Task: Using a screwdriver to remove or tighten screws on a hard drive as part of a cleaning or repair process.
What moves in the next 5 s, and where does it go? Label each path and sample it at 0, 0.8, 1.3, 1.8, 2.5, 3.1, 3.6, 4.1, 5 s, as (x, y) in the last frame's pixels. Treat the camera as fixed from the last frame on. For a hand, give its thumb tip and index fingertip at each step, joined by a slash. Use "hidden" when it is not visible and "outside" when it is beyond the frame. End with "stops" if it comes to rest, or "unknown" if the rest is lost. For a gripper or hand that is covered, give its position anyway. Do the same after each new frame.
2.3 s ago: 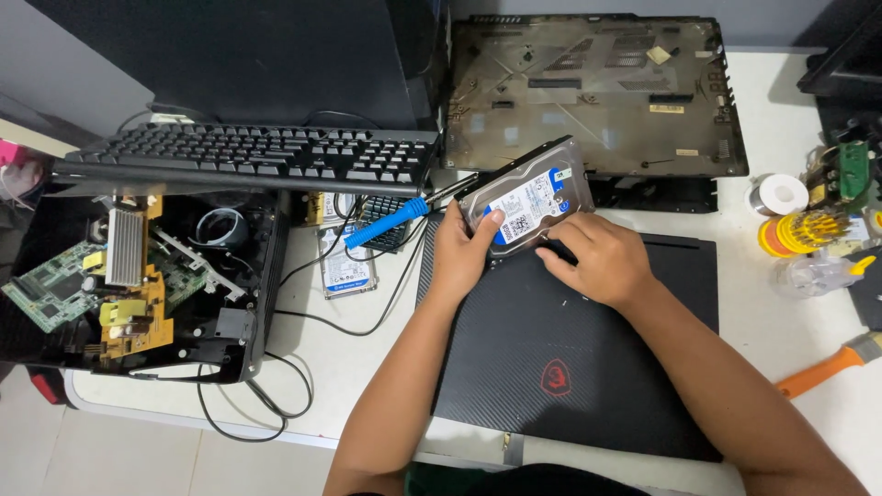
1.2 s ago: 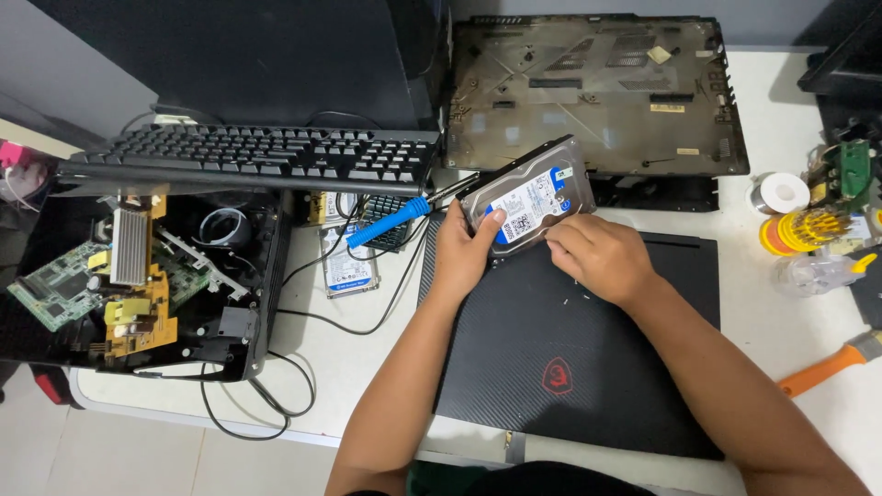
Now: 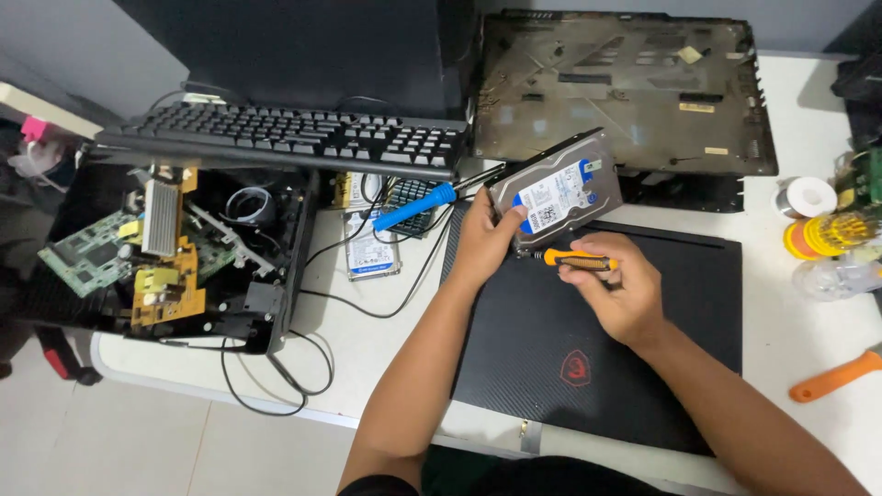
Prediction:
orange and black screwdriver: (571, 259) (561, 271) (549, 279) (538, 283) (543, 279) (539, 282) (551, 287) (547, 286) (549, 277)
right hand: (571, 272)/(585, 245) (556, 280)/(568, 267) (545, 294)/(546, 290) (533, 309)/(531, 304) (531, 314)/(535, 304) (524, 299)/(531, 294) (539, 313)/(549, 306) (537, 304)/(549, 287) (549, 302)/(558, 277)

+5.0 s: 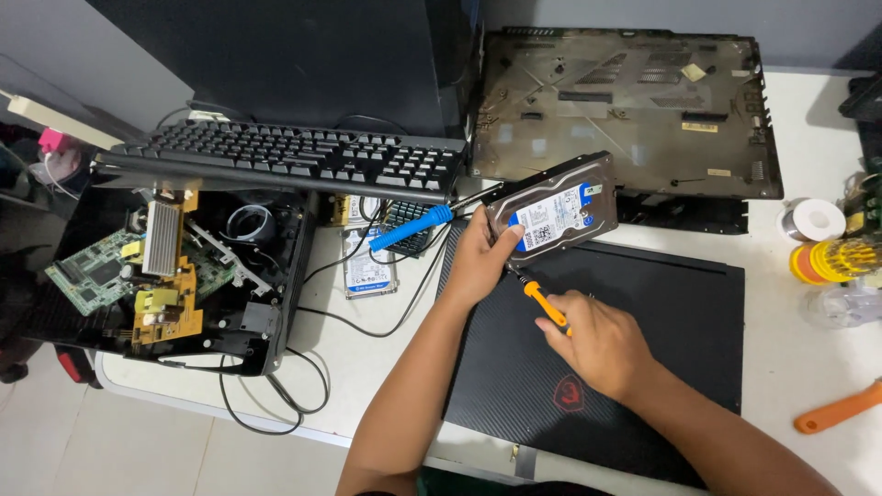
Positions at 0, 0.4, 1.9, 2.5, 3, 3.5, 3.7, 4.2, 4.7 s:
orange and black screwdriver: (543, 302) (541, 302) (536, 307) (539, 301) (530, 307) (527, 315) (531, 310) (525, 310) (534, 307)
left hand: (521, 230)/(510, 218) (520, 231)/(510, 218) (520, 229)/(511, 213) (518, 229)/(510, 212) (501, 224)/(504, 207) (508, 227)/(503, 203) (511, 223)/(495, 203) (501, 227)/(496, 202) (513, 271)/(496, 198)
right hand: (543, 327)/(552, 302) (538, 330)/(539, 321) (544, 340)/(528, 339) (545, 326)/(539, 318) (531, 340)/(518, 326) (533, 344)/(523, 332) (536, 344)/(526, 346) (534, 341)/(530, 345) (550, 343)/(538, 346)

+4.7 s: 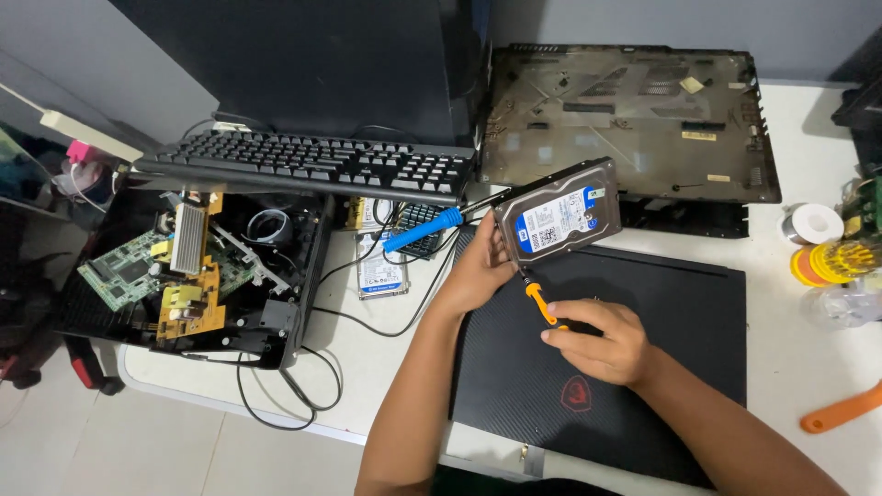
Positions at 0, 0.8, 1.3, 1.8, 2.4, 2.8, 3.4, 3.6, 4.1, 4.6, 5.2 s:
orange and black screwdriver: (542, 303) (542, 304) (549, 302) (545, 303) (539, 307) (547, 308) (532, 314) (532, 315) (534, 322) (528, 303) (523, 310)
left hand: (521, 272)/(504, 202) (520, 279)/(498, 203) (520, 280)/(498, 206) (518, 278)/(496, 206) (517, 279)/(495, 209) (518, 277)/(496, 205) (518, 280)/(496, 206) (518, 280)/(496, 206) (524, 277)/(503, 206) (510, 260)/(490, 202) (507, 273)/(486, 210)
right hand: (557, 337)/(545, 340) (560, 333)/(548, 338) (565, 324)/(561, 315) (557, 344)/(547, 340) (548, 348)/(541, 346) (551, 334)/(549, 312) (539, 362)/(528, 361) (530, 364)/(521, 346) (530, 376)/(525, 340) (533, 358)/(521, 320) (525, 353)/(513, 321)

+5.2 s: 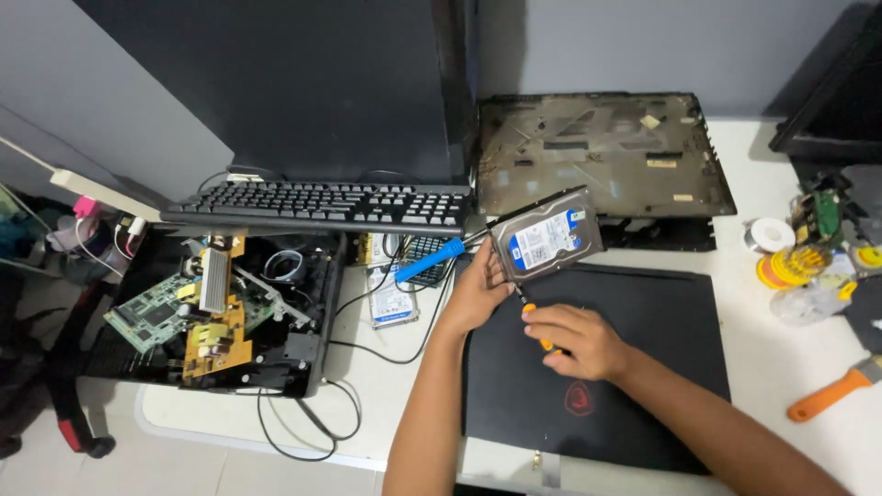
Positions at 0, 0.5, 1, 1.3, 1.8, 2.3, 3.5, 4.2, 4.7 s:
orange and black screwdriver: (536, 321) (547, 313) (550, 307) (554, 305) (547, 305) (564, 309) (554, 303) stops
right hand: (542, 360)/(527, 333) (556, 319)/(546, 292) (559, 330)/(547, 316) (563, 324)/(562, 289) (562, 320)/(543, 335) (563, 318)/(562, 311) (559, 320)/(554, 306) (554, 328)/(561, 295) (555, 335)/(546, 324)

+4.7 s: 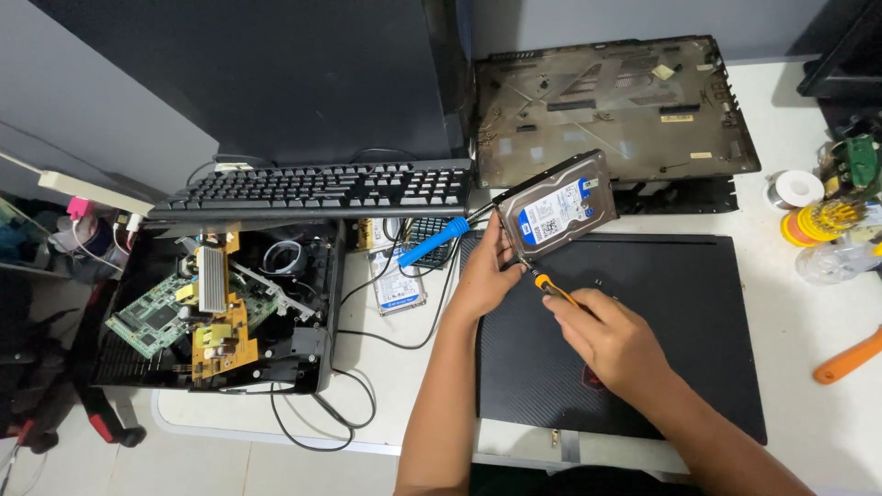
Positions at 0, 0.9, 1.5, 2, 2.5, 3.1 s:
orange and black screwdriver: (554, 288) (551, 276) (548, 273) (545, 267) (567, 264) (544, 296)
right hand: (560, 316)/(550, 305) (554, 290)/(561, 284) (559, 275)/(569, 291) (551, 273)/(564, 278) (577, 273)/(574, 264) (547, 290)/(534, 281)

